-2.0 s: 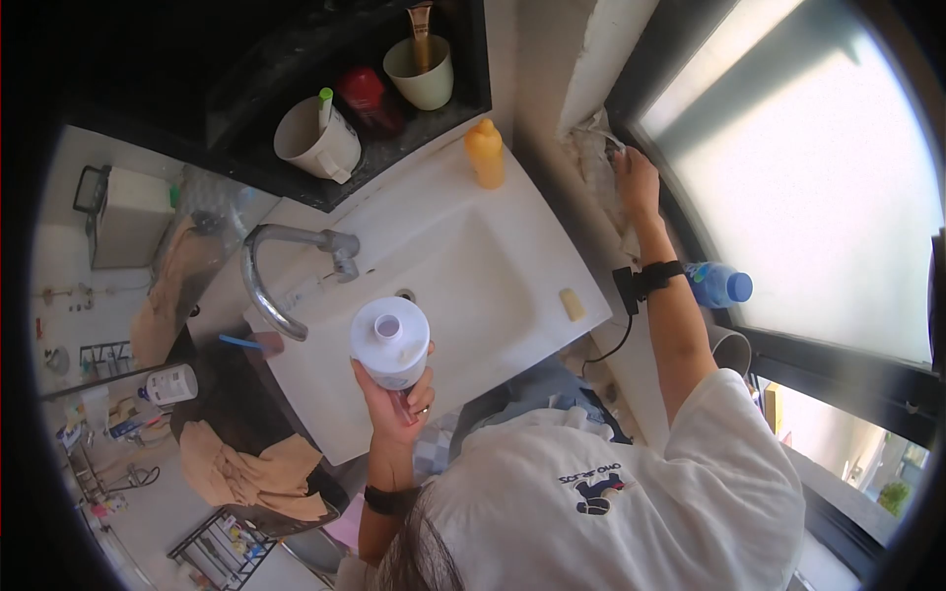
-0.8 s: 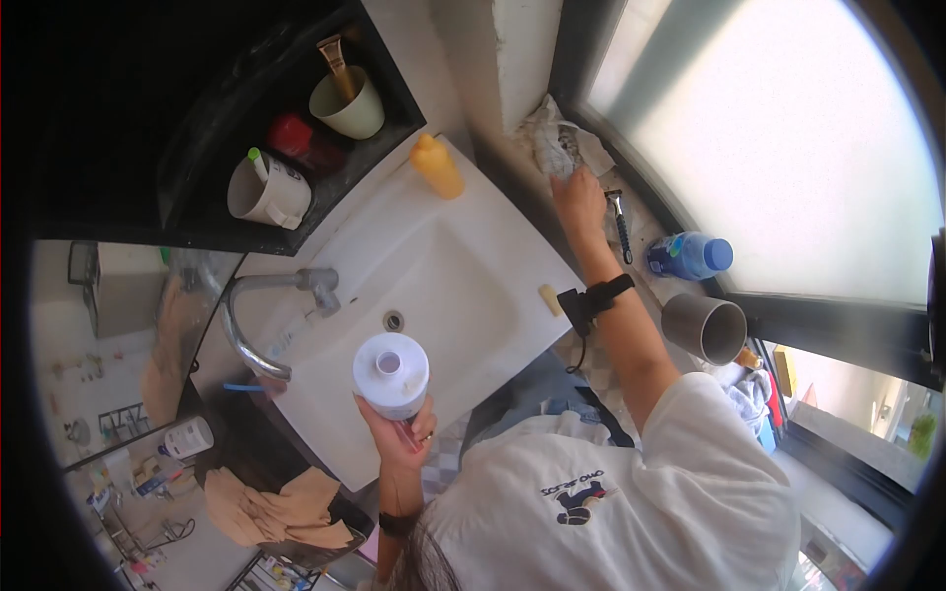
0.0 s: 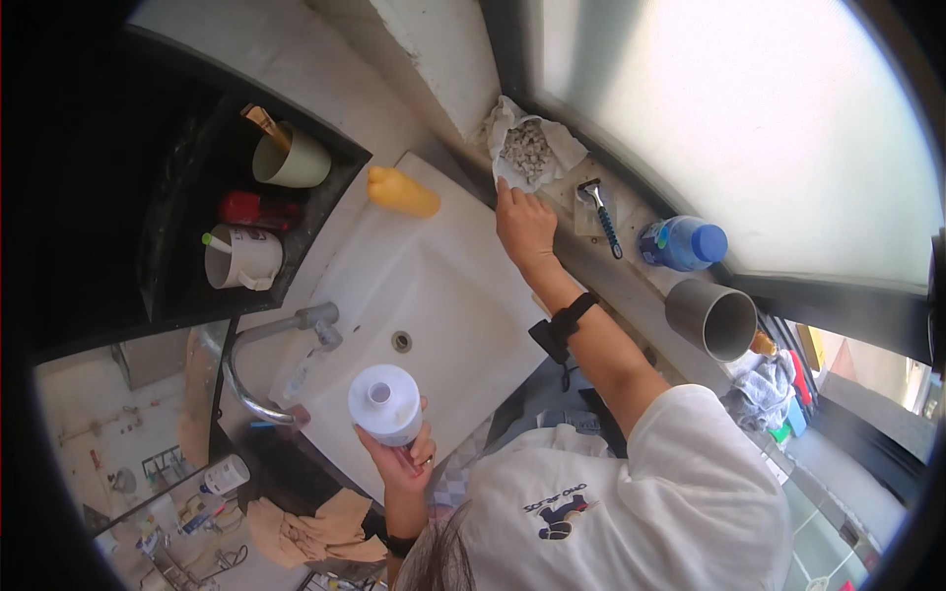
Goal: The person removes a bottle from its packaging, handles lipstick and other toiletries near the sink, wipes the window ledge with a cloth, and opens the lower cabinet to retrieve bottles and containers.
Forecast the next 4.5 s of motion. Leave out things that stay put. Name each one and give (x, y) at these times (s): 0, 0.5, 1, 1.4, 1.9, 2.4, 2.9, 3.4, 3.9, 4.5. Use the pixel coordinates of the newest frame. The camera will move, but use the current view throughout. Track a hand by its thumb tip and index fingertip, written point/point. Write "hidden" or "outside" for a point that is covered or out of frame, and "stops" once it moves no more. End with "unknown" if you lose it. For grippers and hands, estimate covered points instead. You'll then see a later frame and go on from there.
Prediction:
white plastic bottle: (386, 406) (389, 406) (393, 413) (393, 415) (395, 417) (398, 413) (398, 407) (423, 387) (454, 364) (437, 442)
red and black lipstick tubes: (409, 460) (408, 459) (412, 466) (411, 467) (414, 468) (413, 465) (412, 463) (422, 439) (435, 416) (434, 485)
crumpled white paper wrap: (528, 148) (518, 134) (522, 139) (515, 133) (496, 133) (501, 135) (498, 134) (488, 143) (409, 299) (458, 411)
left hand: (350, 416)/(403, 389) (352, 416)/(401, 389) (353, 429)/(404, 401) (355, 432)/(405, 404) (356, 436)/(403, 408) (361, 433)/(398, 411) (362, 427)/(398, 410) (374, 398)/(422, 388) (392, 392)/(435, 368) (377, 448)/(442, 430)
right hand: (507, 197)/(501, 180) (550, 143)/(556, 141) (543, 153)/(573, 156) (544, 138)/(556, 130) (509, 120)/(491, 97) (511, 128)/(495, 108) (505, 121)/(497, 109) (492, 132)/(493, 120) (407, 292)/(410, 260) (449, 428)/(449, 399)

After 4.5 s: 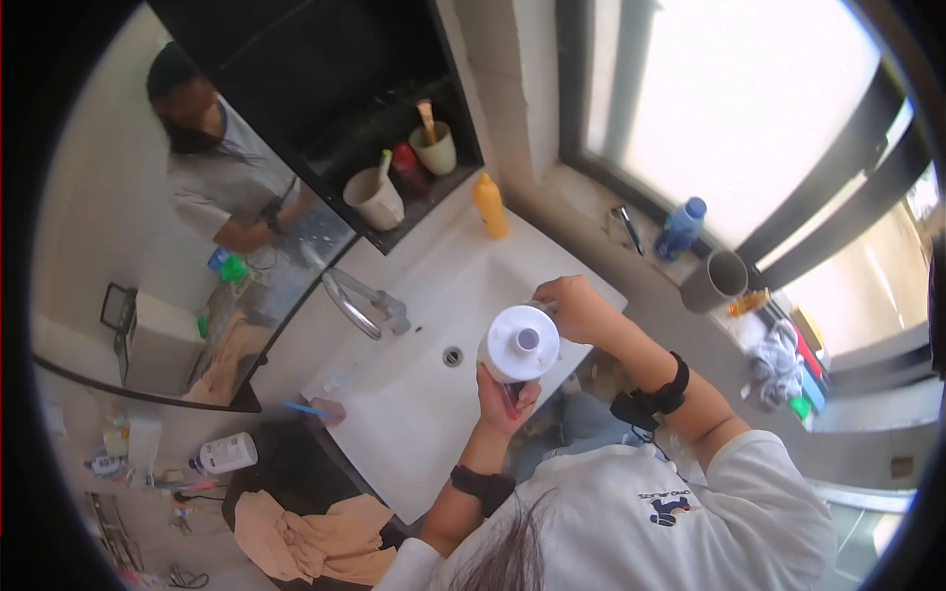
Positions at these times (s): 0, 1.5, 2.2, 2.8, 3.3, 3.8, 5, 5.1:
white plastic bottle: (522, 346) (699, 485) (558, 520) (510, 541) outside outside (575, 466) (563, 454)
red and black lipstick tubes: (511, 399) (664, 527) (542, 552) hidden hidden hidden hidden hidden
crumpled white paper wrap: (545, 307) (729, 506) (696, 518) (597, 464) hidden hidden (580, 386) (572, 375)
white right cabinet door: hidden (567, 362) (567, 362) (567, 362) (543, 394) (607, 382) (637, 360) (637, 360)
left hand: (467, 349)/(525, 339) (680, 470)/(713, 486) (552, 507)/(584, 510) (479, 527)/(510, 516) outside/(518, 584) (503, 584)/(526, 573) (565, 451)/(581, 450) (551, 440)/(569, 439)
right hand: (538, 320)/(537, 302) (719, 512)/(725, 492) (692, 525)/(695, 513) (598, 459)/(593, 454) (533, 417)/(526, 391) (614, 427)/(612, 419) (582, 383)/(581, 354) (573, 372)/(573, 342)

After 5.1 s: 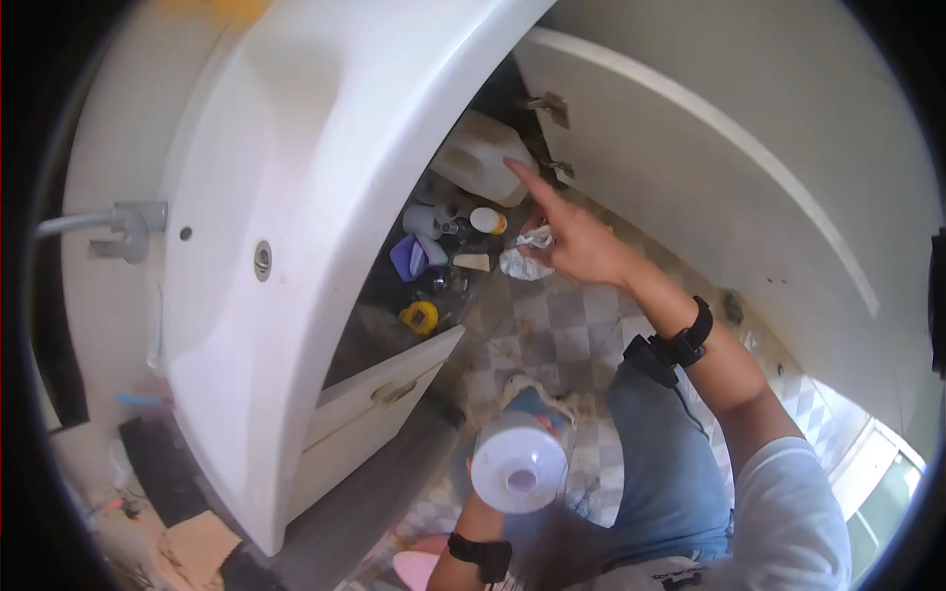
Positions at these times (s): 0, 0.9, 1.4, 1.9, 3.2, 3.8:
white plastic bottle: (519, 464) (422, 463) (463, 443) (472, 431) (503, 428) (491, 465)
crumpled white paper wrap: (526, 256) (490, 162) (469, 136) (658, 293) (468, 168) (445, 136)
large jug of yellow liquid: (482, 158) (482, 158) (477, 164) (552, 270) (611, 304) (611, 304)
left hand: (487, 428)/(537, 421) (408, 479)/(432, 435) (429, 465)/(444, 426) (434, 453)/(447, 416) (438, 458)/(458, 413) (444, 492)/(469, 422)
right hand: (528, 246)/(511, 166) (471, 152)/(469, 162) (466, 130)/(458, 135) (603, 310)/(588, 268) (471, 164)/(456, 148) (448, 131)/(433, 121)

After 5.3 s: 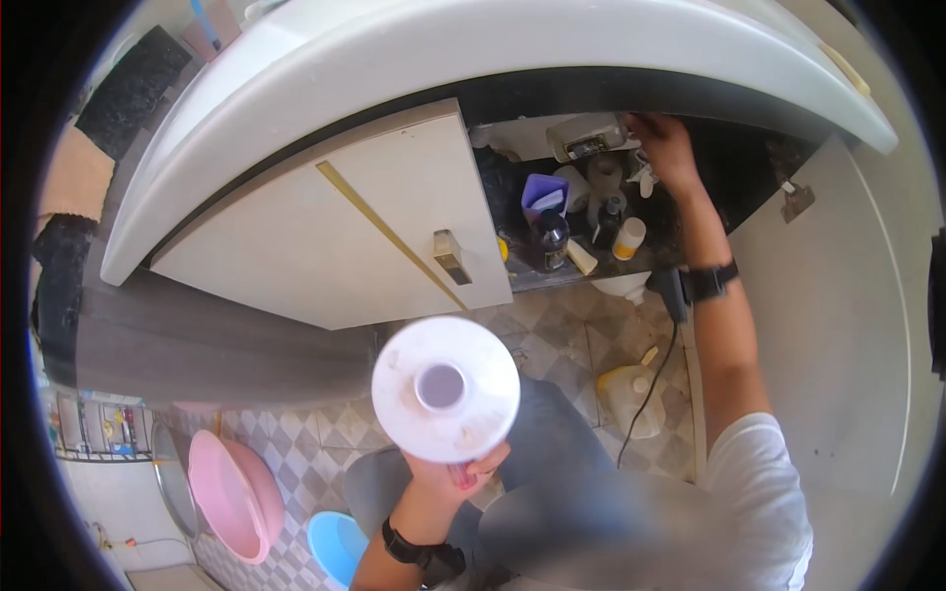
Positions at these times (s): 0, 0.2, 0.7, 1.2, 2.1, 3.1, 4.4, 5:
white plastic bottle: (445, 390) (449, 358) (465, 351) (429, 355) (436, 466) (327, 543) (259, 514) (263, 516)
red and black lipstick tubes: (463, 476) (483, 446) (501, 442) (483, 446) (495, 527) (396, 581) (311, 554) (302, 553)
white left cabinet door: (340, 229) (340, 229) (340, 229) (340, 229) (351, 248) (232, 407) stops
clear bottle with black cap: (588, 137) (610, 189) (599, 394) (544, 418) (556, 514) (443, 555) (345, 533) (328, 534)
black plastic bag: (495, 180) (495, 180) (495, 180) (495, 180) (495, 180) (495, 180) (385, 144) hidden
left hand: (406, 387)/(483, 369) (422, 366)/(510, 344) (414, 363)/(520, 326) (413, 368)/(505, 343) (454, 466)/(512, 433) (342, 535)/(384, 509) (264, 510)/(292, 482) (269, 516)/(292, 484)
right hand: (626, 118)/(622, 105) (667, 168)/(662, 144) (628, 433)/(639, 414) (565, 501)/(551, 510) (471, 322)/(491, 281) (362, 468)/(351, 458) (386, 143)/(392, 104) (387, 172)/(389, 163)

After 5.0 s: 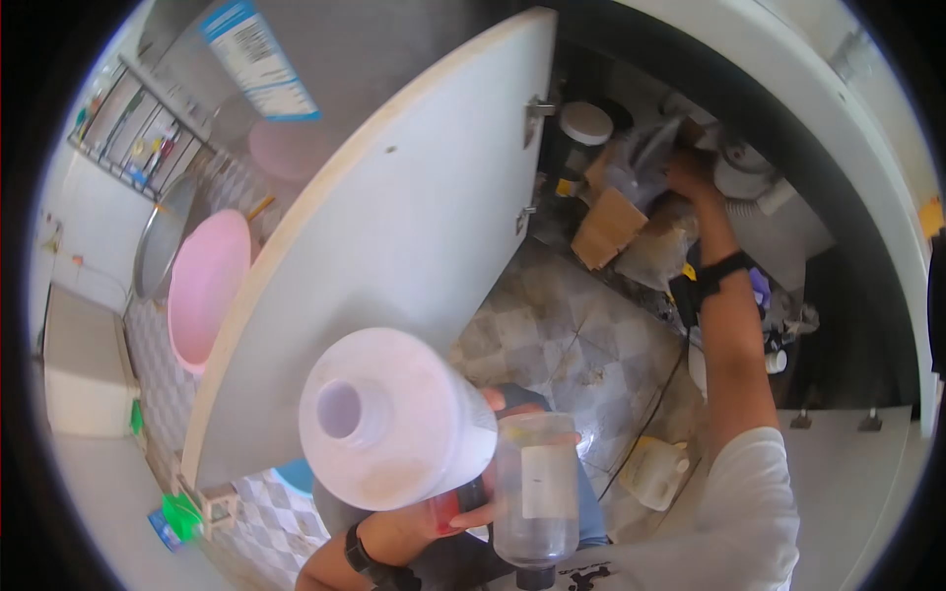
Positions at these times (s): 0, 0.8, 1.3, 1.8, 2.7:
white plastic bottle: (399, 421) (445, 443) (487, 430) (533, 447) (572, 457)
red and black lipstick tubes: (458, 505) (461, 554) (457, 537) (478, 528) (505, 534)
clear bottle with black cap: (535, 495) (564, 522) (555, 544) (547, 549) (575, 560)
clear jar with white lid: (576, 148) (571, 151) (623, 303) hidden hidden
left hand: (424, 430)/(495, 402) (445, 460)/(528, 466) (417, 430)/(485, 422) (430, 431)/(525, 425) (472, 436)/(555, 435)
right hand: (674, 166)/(674, 159) (569, 140)/(593, 94) (673, 327)/(716, 276) (556, 395)/(563, 348) (718, 475)/(715, 444)

